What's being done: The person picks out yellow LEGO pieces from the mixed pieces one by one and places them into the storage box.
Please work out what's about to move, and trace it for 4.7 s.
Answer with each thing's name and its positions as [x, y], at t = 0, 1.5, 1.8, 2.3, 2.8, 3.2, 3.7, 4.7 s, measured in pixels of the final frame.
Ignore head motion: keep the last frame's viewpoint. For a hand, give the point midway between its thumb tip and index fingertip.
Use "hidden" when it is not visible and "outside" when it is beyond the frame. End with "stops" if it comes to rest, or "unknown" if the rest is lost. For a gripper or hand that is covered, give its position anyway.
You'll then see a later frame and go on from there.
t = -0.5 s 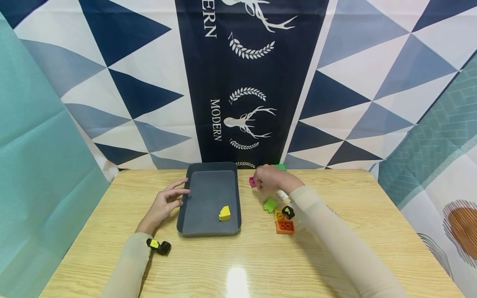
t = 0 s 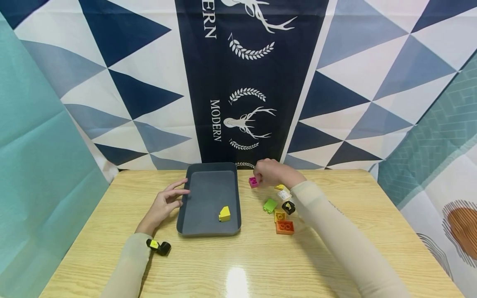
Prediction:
right hand: [268, 185] [261, 186] [258, 187] [252, 189] [246, 190] [242, 192] [240, 188] [234, 187]

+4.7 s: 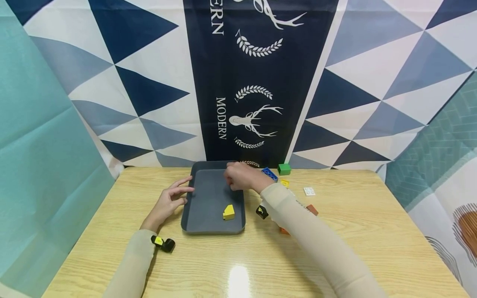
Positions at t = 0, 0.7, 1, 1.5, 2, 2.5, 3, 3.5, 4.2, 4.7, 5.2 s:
right hand: [239, 186] [238, 194] [238, 198] [239, 200] [239, 200] [238, 200] [234, 202] [232, 202] [231, 204] [228, 202] [227, 196]

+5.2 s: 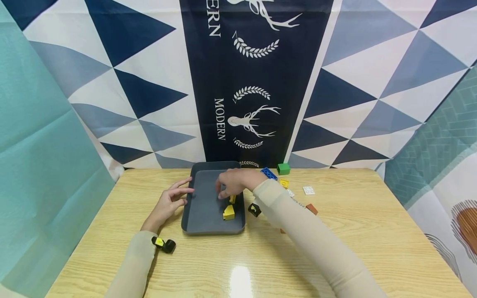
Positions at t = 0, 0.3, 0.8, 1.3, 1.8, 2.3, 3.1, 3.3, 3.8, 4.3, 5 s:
right hand: [226, 197] [227, 196] [226, 196] [229, 194] [233, 193] [240, 193] [251, 188] [254, 189] [262, 189] [270, 186] [284, 184]

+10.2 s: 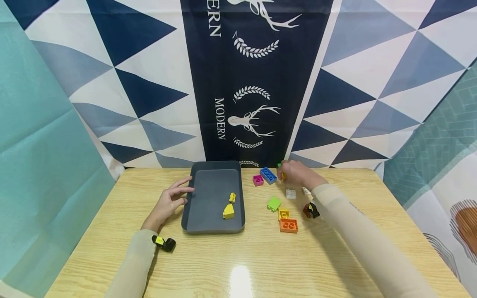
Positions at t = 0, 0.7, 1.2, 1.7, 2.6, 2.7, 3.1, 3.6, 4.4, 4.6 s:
square yellow LEGO brick: [284, 176] [287, 173] [285, 174] [284, 176] [275, 174] [274, 174] [268, 175] [260, 174] [245, 175] [243, 176]
right hand: [291, 182] [294, 177] [291, 179] [289, 180] [281, 180] [280, 180] [275, 180] [265, 180] [251, 183] [249, 182]

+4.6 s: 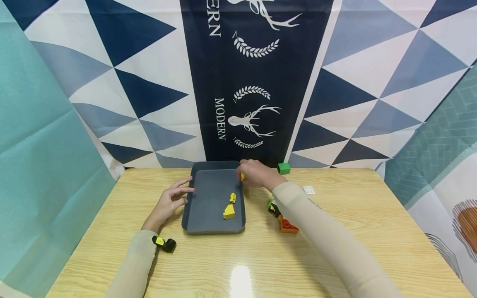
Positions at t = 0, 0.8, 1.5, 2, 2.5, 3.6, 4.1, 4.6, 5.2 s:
square yellow LEGO brick: [243, 176] [228, 179] [218, 181] [215, 183] [214, 188] [216, 197] [217, 197] hidden hidden
right hand: [250, 182] [234, 184] [225, 187] [222, 191] [221, 196] [225, 204] [225, 204] [224, 205] [220, 205]

